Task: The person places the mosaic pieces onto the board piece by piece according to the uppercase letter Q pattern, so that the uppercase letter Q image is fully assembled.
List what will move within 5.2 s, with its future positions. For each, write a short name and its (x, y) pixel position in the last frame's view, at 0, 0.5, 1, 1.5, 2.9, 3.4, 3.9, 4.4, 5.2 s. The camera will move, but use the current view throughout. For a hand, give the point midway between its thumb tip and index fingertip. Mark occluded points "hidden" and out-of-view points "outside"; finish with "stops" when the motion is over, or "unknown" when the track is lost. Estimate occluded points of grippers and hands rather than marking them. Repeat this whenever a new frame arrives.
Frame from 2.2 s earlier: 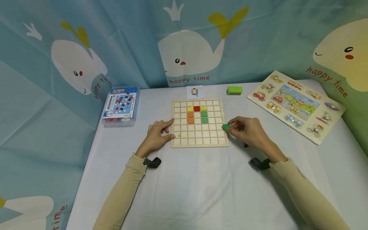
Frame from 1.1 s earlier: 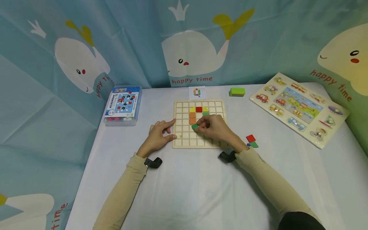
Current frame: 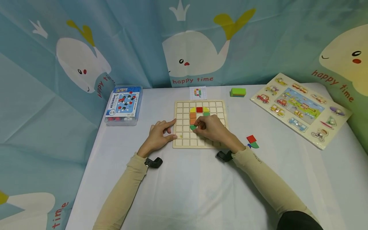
red square mosaic piece: (251, 139) (251, 139) (251, 139) (251, 139) (252, 135) (251, 132) (241, 129) (232, 126) (212, 123)
right hand: (202, 130) (204, 129) (233, 125) (258, 135) (261, 136) (260, 132) (251, 129) (242, 127) (222, 124)

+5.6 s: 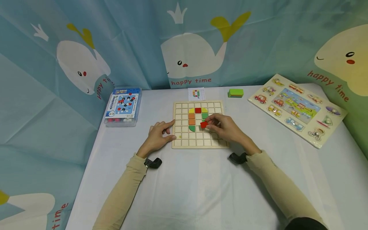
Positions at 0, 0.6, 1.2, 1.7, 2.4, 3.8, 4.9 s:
green quarter-circle mosaic piece: (252, 146) (252, 146) (252, 146) (252, 146) (252, 146) (248, 140) (245, 130)
right hand: (213, 125) (208, 128) (208, 129) (221, 127) (257, 140) (255, 143) (252, 131)

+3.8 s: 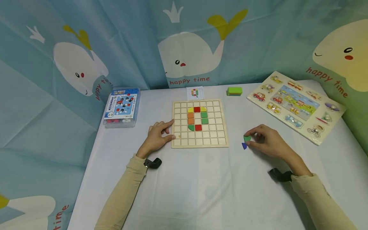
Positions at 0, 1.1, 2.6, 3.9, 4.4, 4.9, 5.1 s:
green quarter-circle mosaic piece: (247, 139) (244, 128) (210, 122) (204, 127) stops
right hand: (254, 141) (251, 129) (217, 122) (213, 126) (228, 128) (249, 145) (248, 148)

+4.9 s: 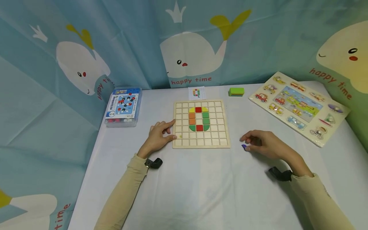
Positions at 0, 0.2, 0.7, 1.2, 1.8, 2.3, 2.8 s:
blue semicircle mosaic piece: (244, 147) (245, 147) (241, 147) (240, 146) (228, 137) (213, 134) (207, 135)
right hand: (251, 146) (250, 149) (250, 150) (249, 148) (237, 139) (222, 137) (217, 137)

